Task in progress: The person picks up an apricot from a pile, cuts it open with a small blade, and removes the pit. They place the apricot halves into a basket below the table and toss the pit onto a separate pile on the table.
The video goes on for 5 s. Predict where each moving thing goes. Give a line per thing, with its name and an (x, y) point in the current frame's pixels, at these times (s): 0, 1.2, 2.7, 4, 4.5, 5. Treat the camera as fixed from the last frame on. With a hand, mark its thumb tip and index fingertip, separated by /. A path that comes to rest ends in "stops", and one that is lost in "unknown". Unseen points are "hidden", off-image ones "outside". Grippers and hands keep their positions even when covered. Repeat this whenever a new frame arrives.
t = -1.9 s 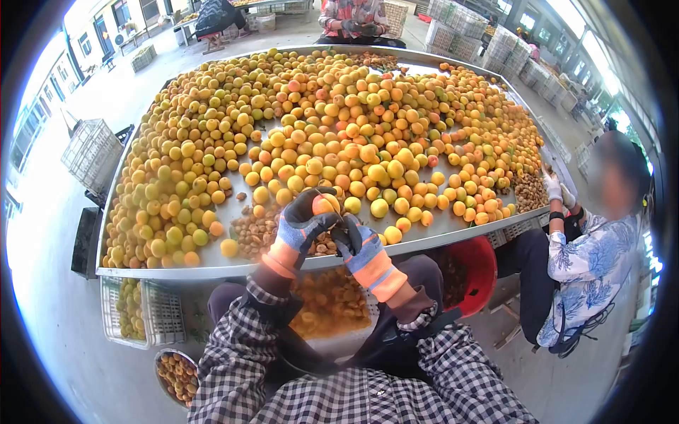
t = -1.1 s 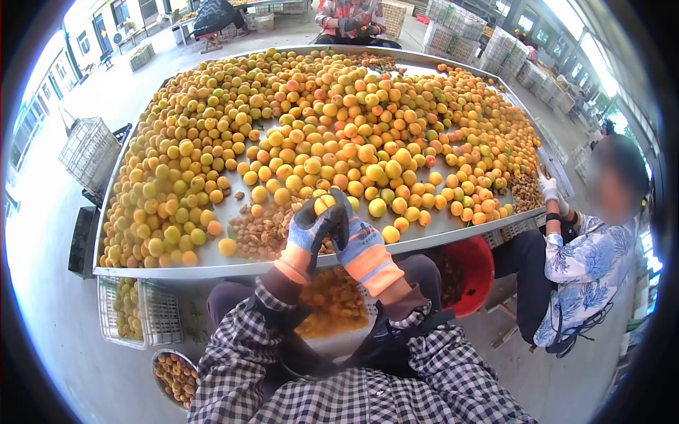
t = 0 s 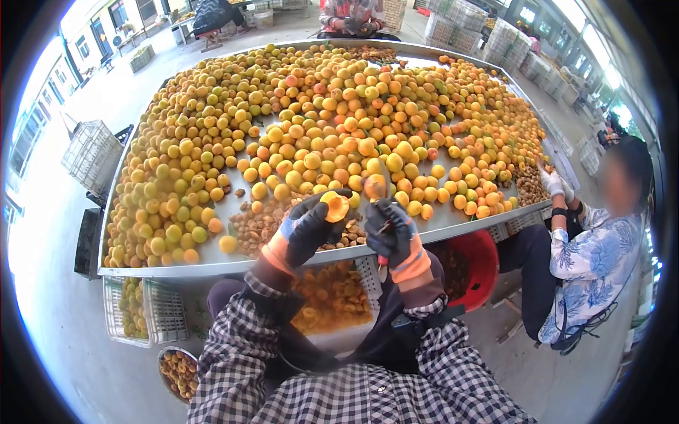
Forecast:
orange apricot half: (335, 206) hidden (365, 256) (364, 176) (353, 167) (369, 168)
left hand: (325, 206)/(345, 195) (296, 272)/(413, 271) (313, 176)/(368, 188) (367, 187)/(373, 166) (332, 162)/(371, 161) (355, 162)/(371, 160)
right hand: (383, 201)/(381, 211) (378, 199)/(362, 198) (376, 202)/(372, 215) (382, 204)/(379, 212) (383, 201)/(383, 218) (387, 202)/(381, 208)

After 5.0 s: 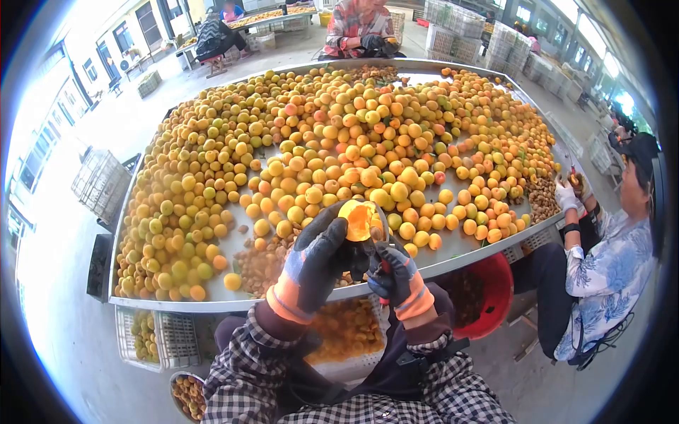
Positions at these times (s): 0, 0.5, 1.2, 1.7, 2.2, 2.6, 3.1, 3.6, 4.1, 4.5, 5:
small curved knife with red handle: (385, 238) (387, 238) (383, 235) (368, 241) (360, 243) (360, 245) (364, 243) (366, 239) (370, 227) (374, 253) (379, 242)
orange apricot (whole, then a half): (377, 227) (376, 230) (371, 233) (357, 237) (349, 239) (350, 240) (353, 240) (356, 238) (361, 229) (364, 232) (366, 236)
orange apricot half: (358, 219) (328, 211) (375, 304) (321, 375) hidden hidden hidden hidden (295, 269) (306, 239) (332, 262)
left hand: (339, 217)/(362, 206) (323, 224)/(343, 209) (329, 285)/(386, 272) (225, 394)/(359, 354) outside/(354, 411) unknown
right hand: (386, 244)/(380, 250) (385, 242)/(381, 259) (382, 245)/(379, 256) (366, 249)/(360, 258) (359, 252)/(358, 266) (358, 252)/(350, 256) (363, 250)/(359, 261) (365, 252)/(362, 257) (370, 250)/(369, 269) (377, 257)/(368, 262) (373, 260)/(369, 260)

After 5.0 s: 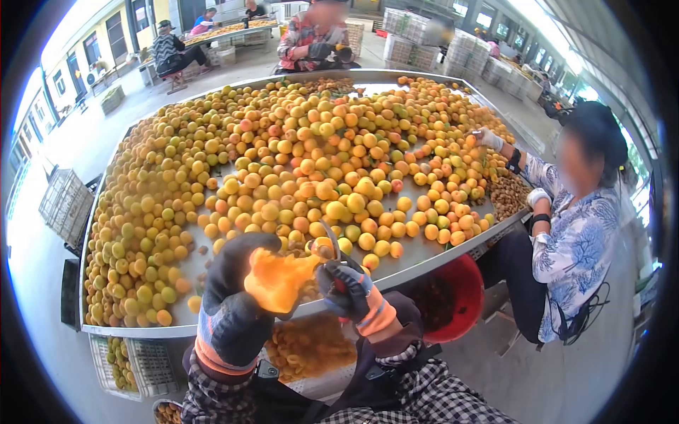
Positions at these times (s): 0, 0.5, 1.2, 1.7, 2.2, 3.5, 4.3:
orange apricot half: (280, 279) (303, 281) (311, 375) hidden hidden hidden hidden
left hand: (257, 296)/(268, 257) (307, 299)/(294, 267) (257, 409)/(323, 336) outside outside outside outside
right hand: (332, 273)/(328, 273) (341, 264)/(339, 273) (335, 261)/(334, 273) stops

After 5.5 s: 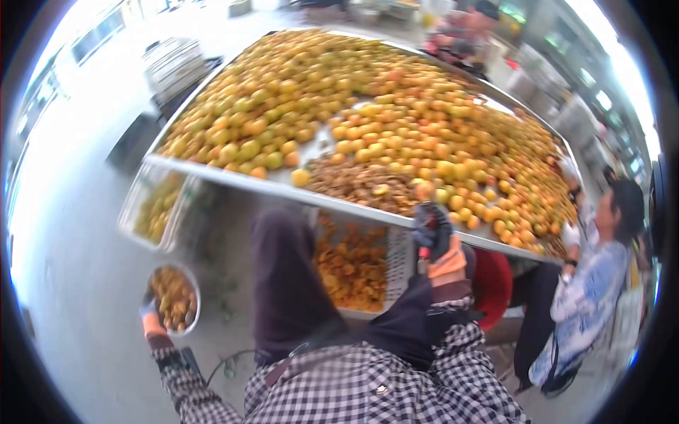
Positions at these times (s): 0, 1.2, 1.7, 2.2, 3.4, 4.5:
small curved knife with red handle: (433, 212) (443, 230) (453, 231) (470, 182) (425, 169) hidden
orange apricot (whole, then a half): (425, 191) (394, 180) (402, 172) (425, 174) (389, 157) (487, 171)
left hand: (158, 293)/(157, 287) (385, 183)/(397, 182) (384, 165)/(405, 170) (422, 189)/(425, 161) (387, 170)/(386, 146) (475, 163)/(486, 166)
right hand: (435, 207)/(431, 214) (439, 238)/(420, 224) (448, 242)/(434, 223) (446, 192)/(455, 173) (409, 179)/(412, 171) (410, 178)/(412, 170)

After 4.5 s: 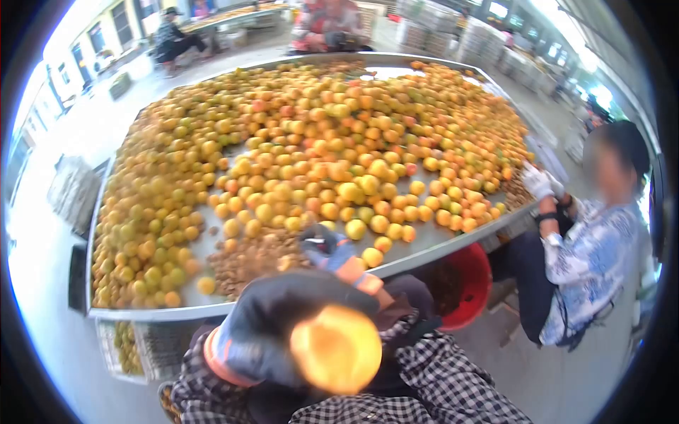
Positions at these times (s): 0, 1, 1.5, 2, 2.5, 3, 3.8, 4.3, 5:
small curved knife with red handle: hidden (307, 232) (309, 238) (309, 237) hidden hidden (410, 189) (396, 200) (376, 200)
orange apricot (whole, then a half): (336, 349) (392, 372) (357, 386) (310, 399) (269, 234) (335, 260) hidden hidden hidden
left hand: (290, 380)/(349, 302) outside/(406, 357) outside/(371, 380) outside/(325, 400) (216, 257)/(295, 214) (314, 286)/(328, 238) (373, 369)/(385, 342) (336, 354)/(341, 338) (326, 283)/(333, 272)
right hand: (303, 248)/(301, 237) (300, 258)/(297, 244) (298, 258)/(296, 248) (299, 261)/(296, 247) (308, 269)/(304, 253) (319, 253)/(315, 235) (388, 196)/(387, 193) (378, 211)/(383, 205) (374, 226)/(385, 207)

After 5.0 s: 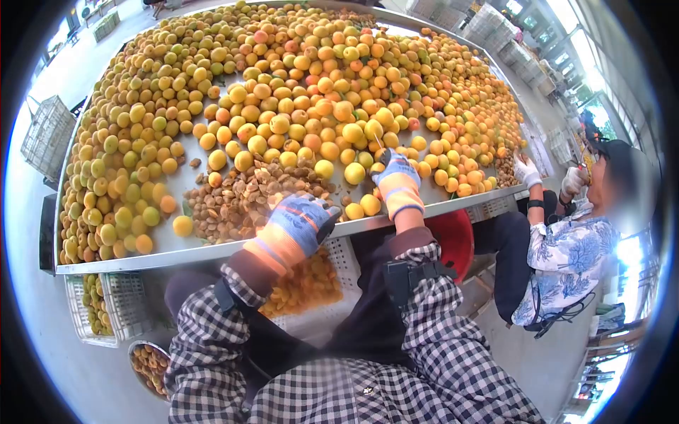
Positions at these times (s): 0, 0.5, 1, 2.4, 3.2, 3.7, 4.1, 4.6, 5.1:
small curved knife with red handle: (381, 146) (391, 146) (343, 155) (302, 173) (295, 174) (309, 168) (312, 166) hidden hidden
yellow apricot: (378, 169) (352, 156) (296, 165) (292, 168) (287, 173) (294, 164) (298, 161) (302, 167) (302, 173)
left hand: (327, 227)/(335, 215) (325, 190)/(322, 165) (301, 179)/(295, 151) (296, 185)/(294, 154) (295, 186)/(293, 157) (302, 179)/(296, 152) (289, 154)/(315, 159) (310, 176)/(311, 163) (305, 184)/(307, 165)
right hand: (376, 173)/(389, 156) (354, 165)/(365, 151) (324, 175)/(327, 158) (308, 203)/(309, 178) (306, 205)/(305, 187) (309, 198)/(309, 179) (300, 199)/(305, 186) (309, 196)/(319, 149) (302, 199)/(312, 156)

